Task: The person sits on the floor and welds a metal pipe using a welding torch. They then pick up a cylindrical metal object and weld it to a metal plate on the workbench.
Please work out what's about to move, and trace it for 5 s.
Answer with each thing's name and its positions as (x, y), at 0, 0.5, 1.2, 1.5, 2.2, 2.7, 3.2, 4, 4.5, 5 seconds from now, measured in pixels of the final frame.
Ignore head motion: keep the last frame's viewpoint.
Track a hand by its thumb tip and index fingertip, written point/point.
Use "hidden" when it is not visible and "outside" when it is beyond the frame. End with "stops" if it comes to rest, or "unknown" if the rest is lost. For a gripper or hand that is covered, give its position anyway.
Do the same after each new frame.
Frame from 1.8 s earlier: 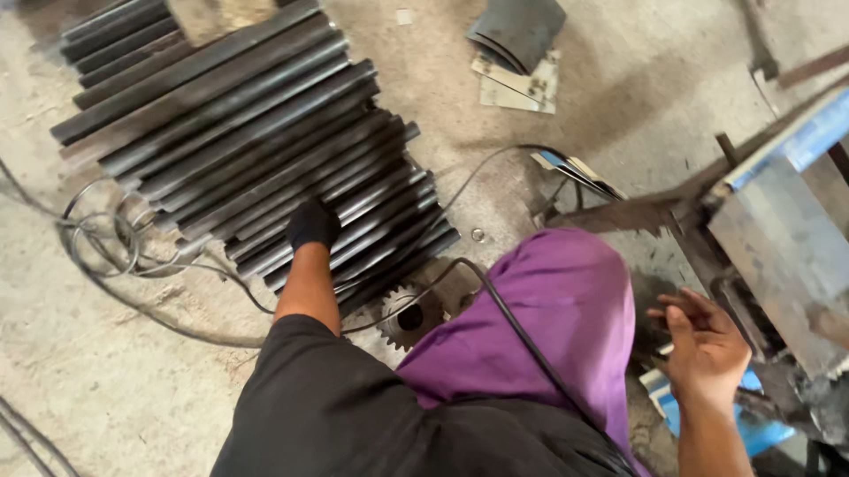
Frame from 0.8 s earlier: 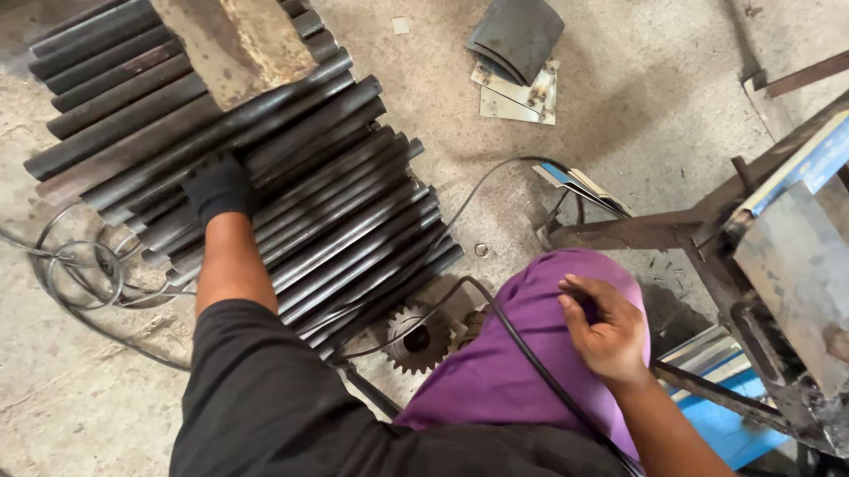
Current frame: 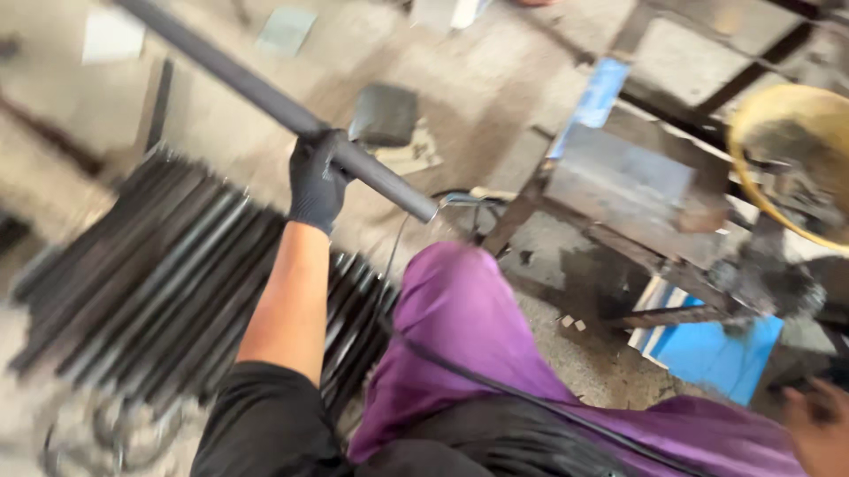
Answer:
dark steel pipe: (265, 98) (450, 118) (512, 138) (543, 147) (555, 174) (542, 127) (566, 130) (571, 140) (578, 145) (580, 152)
black welding electrode holder with cable: hidden outside outside (726, 300) (719, 289) (732, 294) (727, 296) (724, 294) (719, 289) (714, 289)
left hand: (332, 143)/(327, 133) (498, 163)/(495, 150) (589, 192)/(584, 164) (617, 206)/(607, 175) (601, 192)/(597, 176) (602, 175)/(586, 148) (621, 179)/(602, 150) (620, 180)/(599, 149) (627, 179)/(603, 149) (627, 181)/(599, 150)
right hand: (788, 387)/(800, 377) outside outside (753, 319)/(718, 308) (754, 314)/(707, 299) (698, 318)/(744, 293) (691, 317)/(740, 297) (689, 313)/(738, 296) (683, 308)/(734, 294) (673, 312)/(725, 295)

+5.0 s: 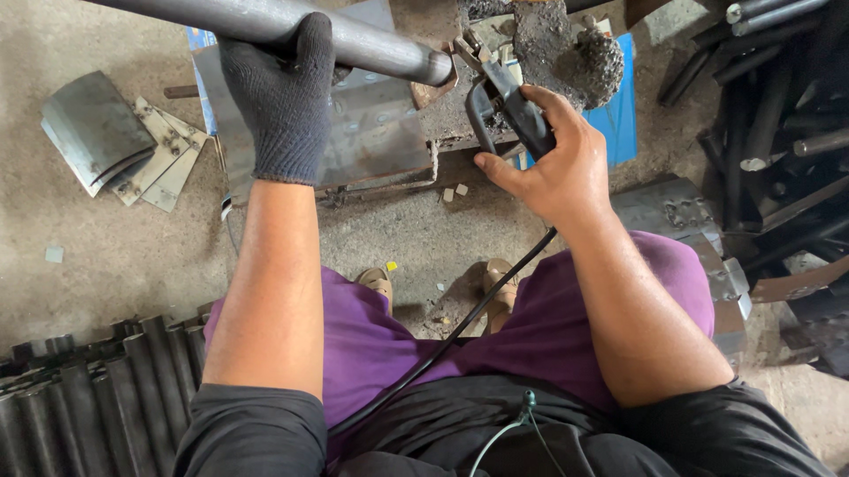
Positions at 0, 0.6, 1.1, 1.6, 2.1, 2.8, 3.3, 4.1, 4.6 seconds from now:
dark steel pipe: (252, 19) (266, 17) (271, 20) (271, 19) (278, 21) (332, 27) (332, 25) (332, 29) (334, 34)
left hand: (323, 25)/(260, 2) (326, 20)/outside (317, 10)/outside (314, 18)/(275, 7) (317, 9)/outside (311, 16)/(272, 6) (307, 11)/(270, 4) (309, 9)/(276, 4) (315, 6)/(280, 4)
right hand: (480, 162)/(528, 92) (479, 162)/(525, 91) (476, 157)/(516, 89) (479, 147)/(528, 72) (476, 153)/(510, 88) (484, 148)/(530, 73) (477, 149)/(512, 77) (489, 140)/(530, 74) (490, 138)/(528, 80)

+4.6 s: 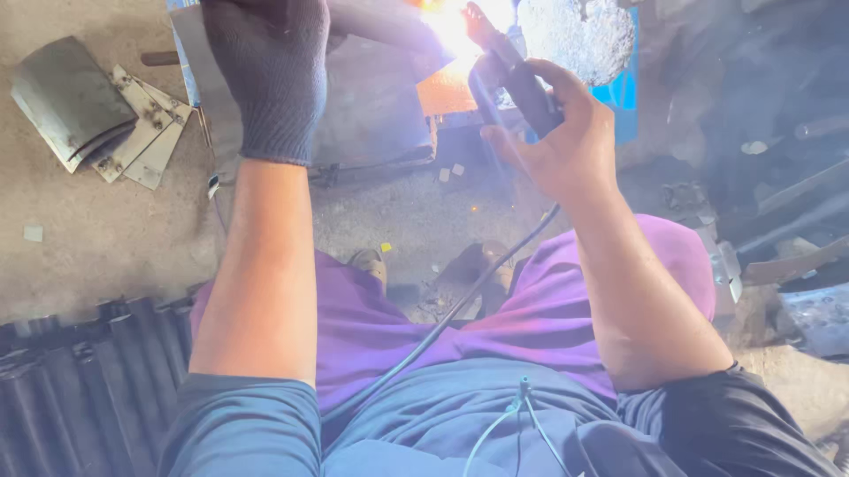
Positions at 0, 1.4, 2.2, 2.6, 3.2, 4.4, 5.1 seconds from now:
dark steel pipe: (334, 13) outside outside outside (202, 8) outside outside
black welding electrode holder with cable: (512, 73) (476, 124) (487, 105) (498, 101) (577, 65) (633, 32) (643, 41)
left hand: outside (306, 4)/outside (304, 4)/outside (307, 1)/outside outside (239, 93)/(235, 106) (247, 193)/(233, 187)
right hand: (495, 124)/(534, 64) (496, 159)/(486, 126) (505, 140)/(508, 104) (515, 130)/(516, 92) (604, 79)/(580, 56) (591, 72)/(610, 59) (600, 73)/(619, 65)

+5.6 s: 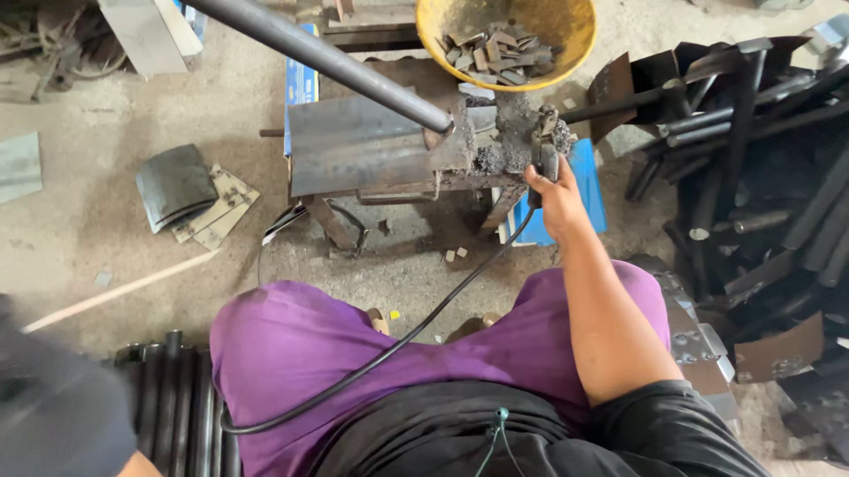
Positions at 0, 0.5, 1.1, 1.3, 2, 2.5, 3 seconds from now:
dark steel pipe: (272, 30) (272, 30) (272, 30) (272, 30) (272, 30) (272, 30) (302, 61)
black welding electrode holder with cable: (544, 156) (563, 183) (555, 157) (557, 158) (556, 158) (597, 159) (632, 175)
thin welding rod: (119, 289) (443, 296) (467, 193) (470, 195) (465, 187) (534, 109) (547, 97)
left hand: (143, 269)/(143, 271) (456, 281)/(462, 288) (476, 191)/(474, 208) (469, 204)/(468, 193) (456, 201)/(467, 181) (344, 129)/(301, 103) (304, 40)/(284, 41)
right hand: (529, 169)/(535, 157) (543, 190)/(572, 170) (539, 172)/(559, 172) (540, 171)/(543, 180) (538, 176)/(542, 180) (609, 158)/(590, 157) (600, 193)/(627, 162)

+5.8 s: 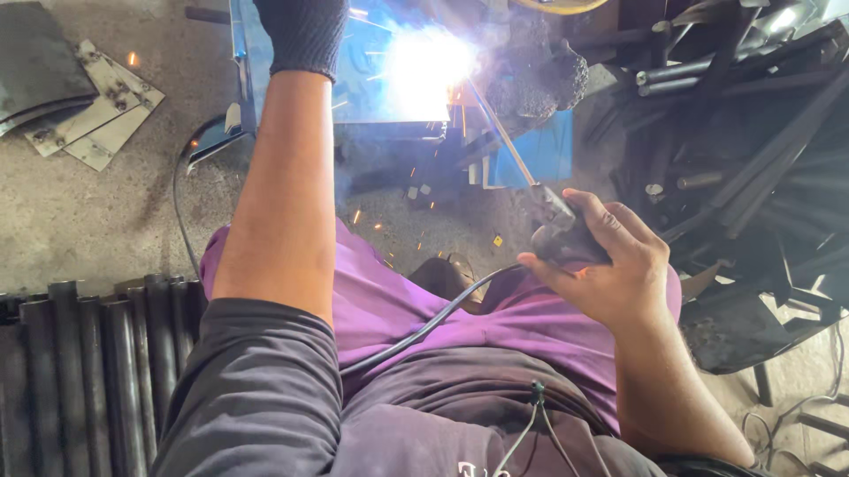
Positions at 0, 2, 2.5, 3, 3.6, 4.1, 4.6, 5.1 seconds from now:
black welding electrode holder with cable: (562, 228) (641, 202) (611, 174) (577, 175) (565, 204) (530, 205) (527, 192) (511, 201)
thin welding rod: (501, 130) (613, 102) (574, 67) (538, 70) (506, 113) (487, 131) (488, 115) (470, 120)
curved steel plate: (358, 66) (358, 66) (360, 51) (353, 34) outside (484, 21) (459, 4) (456, 19)
right hand: (527, 253)/(571, 192) (627, 199)/(652, 173) (600, 167)/(612, 156) (569, 165)/(582, 153) (527, 222)/(578, 177) (495, 227)/(547, 178) (496, 212)/(539, 172) (474, 223)/(526, 174)

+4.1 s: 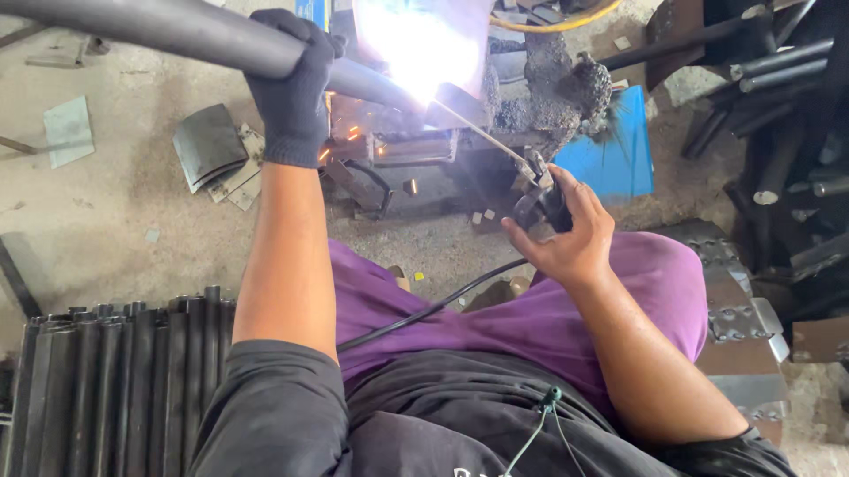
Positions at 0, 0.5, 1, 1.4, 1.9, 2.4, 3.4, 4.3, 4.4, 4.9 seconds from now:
dark steel pipe: (252, 48) (225, 74) (233, 75) (234, 72) (230, 73) (238, 74) (260, 88) (450, 214) (450, 226) (460, 238)
black welding electrode holder with cable: (541, 195) (545, 183) (523, 194) (511, 204) (512, 203) (735, 189) (780, 214) hidden hidden hidden
thin welding rod: (480, 133) (489, 118) (466, 126) (462, 136) (465, 134) (771, 75) (691, 200) hidden hidden hidden
curved steel plate: (424, 46) (410, 40) (406, 52) (409, 49) (401, 47) (407, 48) (456, 66) (441, 214) (444, 210) (453, 216)
left hand: (326, 38)/(296, 31) (303, 68)/(270, 53) (310, 56)/(277, 54) (302, 53)/(273, 52) (291, 56)/(261, 52) (290, 54)/(259, 54) (316, 63)/(266, 46) (463, 221)/(471, 222) (458, 239)/(460, 244) (467, 257)/(466, 261)
right hand: (509, 220)/(552, 165) (512, 206)/(559, 160) (491, 219)/(532, 165) (486, 227)/(520, 171) (487, 225)/(521, 169) (739, 188)/(752, 151) (780, 205)/(788, 210) (591, 131)/(603, 123) (590, 134)/(600, 125) (575, 142)/(583, 131)

